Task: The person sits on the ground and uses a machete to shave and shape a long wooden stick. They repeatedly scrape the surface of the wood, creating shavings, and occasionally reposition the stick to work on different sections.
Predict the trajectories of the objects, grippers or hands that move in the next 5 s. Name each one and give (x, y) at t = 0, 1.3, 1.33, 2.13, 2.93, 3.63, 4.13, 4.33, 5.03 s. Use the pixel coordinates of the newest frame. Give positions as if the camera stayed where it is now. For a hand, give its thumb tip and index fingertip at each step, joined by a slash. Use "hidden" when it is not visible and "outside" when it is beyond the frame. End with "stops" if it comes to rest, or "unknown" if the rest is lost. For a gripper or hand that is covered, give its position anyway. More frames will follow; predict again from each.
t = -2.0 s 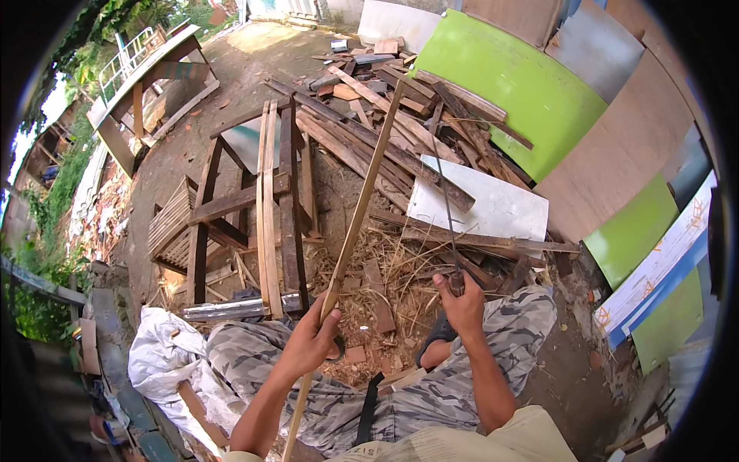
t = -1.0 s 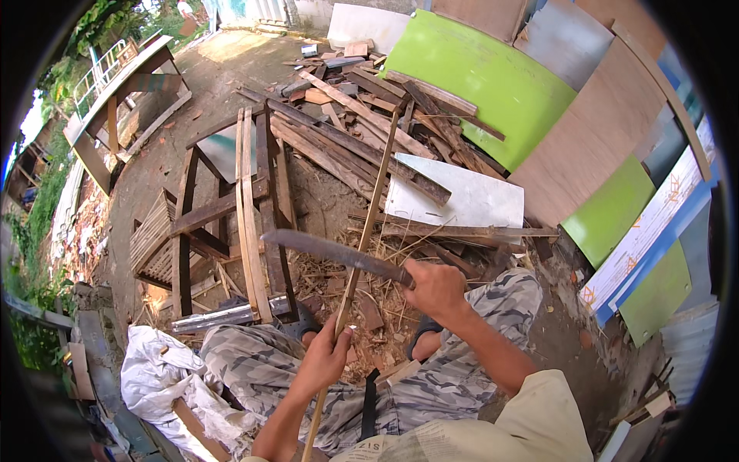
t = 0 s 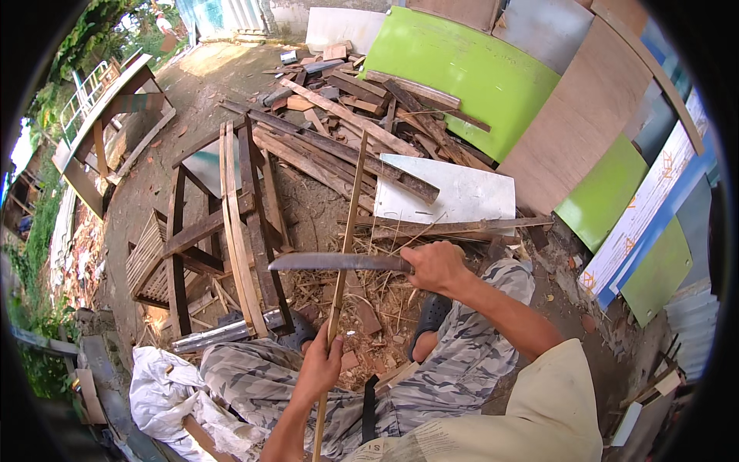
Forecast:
machete: (356, 262) (408, 155) (391, 161) (348, 231) (360, 215) (385, 151) (417, 147) (419, 154) (326, 297)
long pale wooden strip: (339, 289) (328, 280) (326, 280) (335, 284) (335, 279) (341, 281) (345, 280) (327, 290) (335, 299)
left hand: (340, 339)/(335, 319) (319, 333)/(337, 331) (319, 329)/(336, 328) (340, 351)/(327, 317) (338, 354)/(330, 318) (335, 369)/(331, 334) (342, 360)/(334, 330) (338, 332)/(326, 311) (350, 318)/(344, 314)
right hand: (412, 274)/(416, 263) (426, 193)/(432, 193) (418, 206)/(425, 205) (401, 248)/(406, 238) (413, 225)/(420, 217) (427, 181)/(431, 175) (423, 179)/(431, 179) (416, 198)/(427, 209) (377, 307)/(384, 297)

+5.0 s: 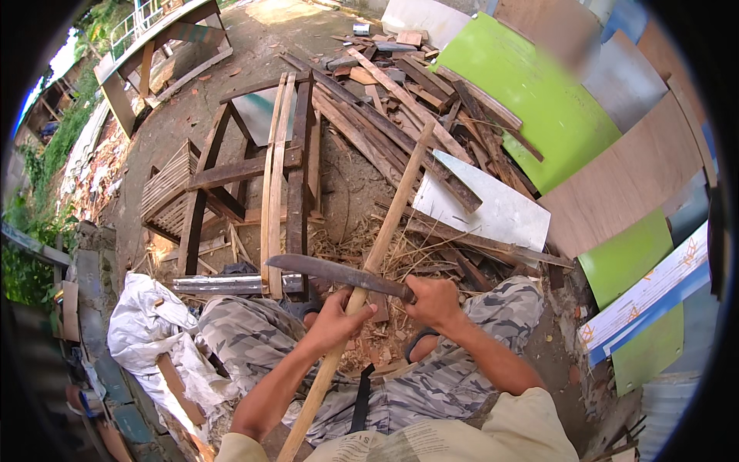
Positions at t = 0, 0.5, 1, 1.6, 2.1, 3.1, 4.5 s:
machete: (352, 276) (355, 244) (451, 170) (371, 238) (379, 247) (370, 257) (423, 183)
long pale wooden strip: (365, 281) (355, 273) (399, 256) (366, 252) (366, 256) (375, 255) (385, 253)
left hand: (376, 304)/(369, 298) (376, 288)/(367, 270) (376, 300)/(384, 309) (363, 298)/(363, 299) (362, 305)/(368, 304) (365, 302)/(366, 297) (373, 308)/(374, 300)
right hand: (401, 299)/(410, 292) (390, 283)/(398, 279) (421, 215)/(428, 230) (417, 266)/(426, 259) (431, 256)/(442, 251) (423, 253)/(431, 247) (443, 230)/(452, 228)

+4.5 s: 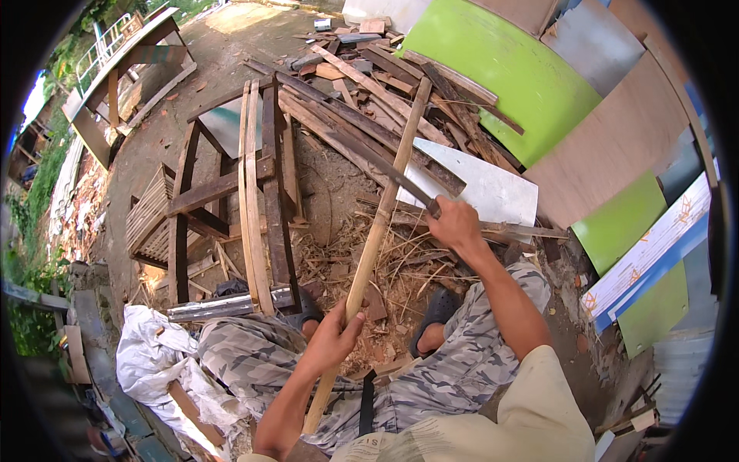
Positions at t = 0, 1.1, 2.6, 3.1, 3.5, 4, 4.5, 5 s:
machete: (398, 177) (368, 239) (375, 227) (366, 245) (374, 223) (382, 211) (369, 234) (376, 215)
long pale wooden strip: (368, 256) (366, 261) (355, 260) (359, 264) (359, 270) (365, 256) (338, 252) (355, 253)
left hand: (364, 315)/(365, 305) (372, 305)/(370, 299) (361, 305)/(358, 302) (365, 308)/(360, 308) (367, 309)/(361, 307) (369, 305)/(363, 300) (350, 298)/(349, 296) (361, 298)/(360, 296)
right hand: (426, 221)/(435, 218) (419, 258)/(429, 248) (425, 248)/(432, 237) (418, 261)/(424, 249) (422, 251)/(428, 241) (420, 252)/(430, 245) (426, 257)/(434, 246) (424, 256)/(436, 249)

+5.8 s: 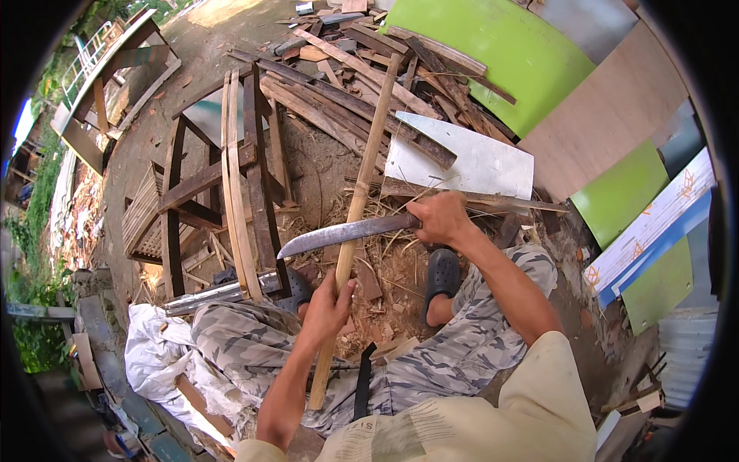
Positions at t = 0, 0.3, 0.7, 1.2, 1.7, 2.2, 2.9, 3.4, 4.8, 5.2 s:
machete: (360, 229) (356, 230) (381, 147) (335, 259) (329, 270) (333, 261) (344, 209) (423, 135) (390, 198) (380, 204)
long pale wooden strip: (351, 231) (348, 224) (333, 218) (328, 225) (332, 224) (335, 228) (344, 224) (341, 221) (216, 174) (213, 177)
left hand: (354, 282)/(348, 282) (349, 282)/(344, 281) (329, 267)/(342, 286) (342, 283)/(343, 282) (343, 292)/(345, 284) (342, 299)/(348, 290) (340, 300)/(354, 288) (338, 295)/(348, 281) (228, 221)/(220, 221) (242, 219)/(224, 207)
right hand: (417, 214)/(425, 204) (414, 218)/(421, 208) (421, 191)/(429, 186) (397, 259)/(401, 248) (390, 253)/(399, 245) (389, 244)/(397, 237) (402, 224)/(411, 216) (437, 179)/(446, 180) (422, 220)/(435, 213) (419, 223)/(431, 215)

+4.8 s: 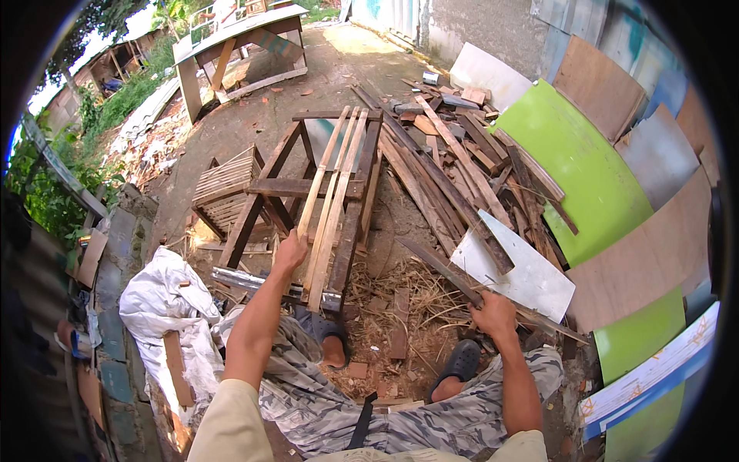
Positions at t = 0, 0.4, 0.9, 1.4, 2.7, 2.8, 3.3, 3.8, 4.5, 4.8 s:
machete: (453, 280) (444, 281) (440, 282) (440, 284) (431, 296) (431, 295) (437, 293) (441, 290) (502, 297) (514, 308)
left hand: (305, 235)/(296, 230) (322, 239)/(310, 222) (318, 244)/(319, 229) (318, 245)/(314, 230) (332, 251)/(314, 228) (334, 253)/(314, 228) (331, 242)/(310, 224) (317, 236)/(306, 223) (366, 250)/(364, 229) (411, 303)/(419, 284)
right hand: (471, 306)/(482, 305) (468, 308)/(479, 305) (467, 310)/(476, 304) (466, 311)/(478, 307) (460, 319)/(472, 314) (460, 319)/(471, 314) (463, 318)/(475, 313) (466, 316)/(477, 311) (508, 327)/(520, 328) (522, 336)/(524, 335)

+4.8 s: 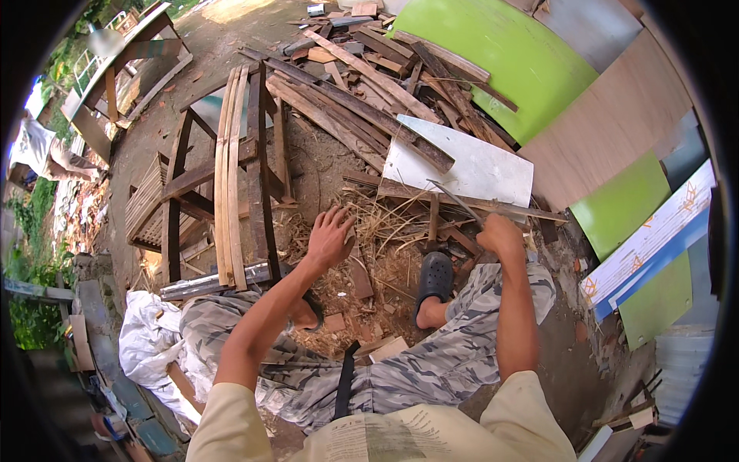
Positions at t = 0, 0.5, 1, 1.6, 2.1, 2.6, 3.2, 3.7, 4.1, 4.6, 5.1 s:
machete: (464, 207) (451, 216) (464, 232) (464, 246) (461, 246) (446, 236) (429, 232) (415, 227) (415, 226) (415, 220) (413, 216)
weathered brown wooden strip: (472, 204) (472, 204) (472, 204) (477, 200) (472, 195) (376, 127) (245, 184) (195, 244) (109, 280) (139, 250) (171, 246)
left hand: (352, 238)/(352, 215) (377, 277)/(373, 261) (382, 223)/(379, 206) (399, 203)/(388, 190) (398, 191)/(379, 192) (259, 180)/(239, 193) (199, 230)/(181, 253) (173, 240)/(169, 245) (154, 225)/(159, 213) (140, 283)/(182, 243) (151, 354)/(181, 265)
right hand: (485, 236)/(488, 234) (458, 241)/(462, 234) (480, 262)/(482, 250) (483, 272)/(482, 257) (474, 267)/(475, 254) (461, 256)/(462, 239) (444, 245)/(442, 231) (433, 237)/(427, 226) (429, 241)/(425, 227) (425, 237)/(429, 222) (420, 230)/(430, 217)

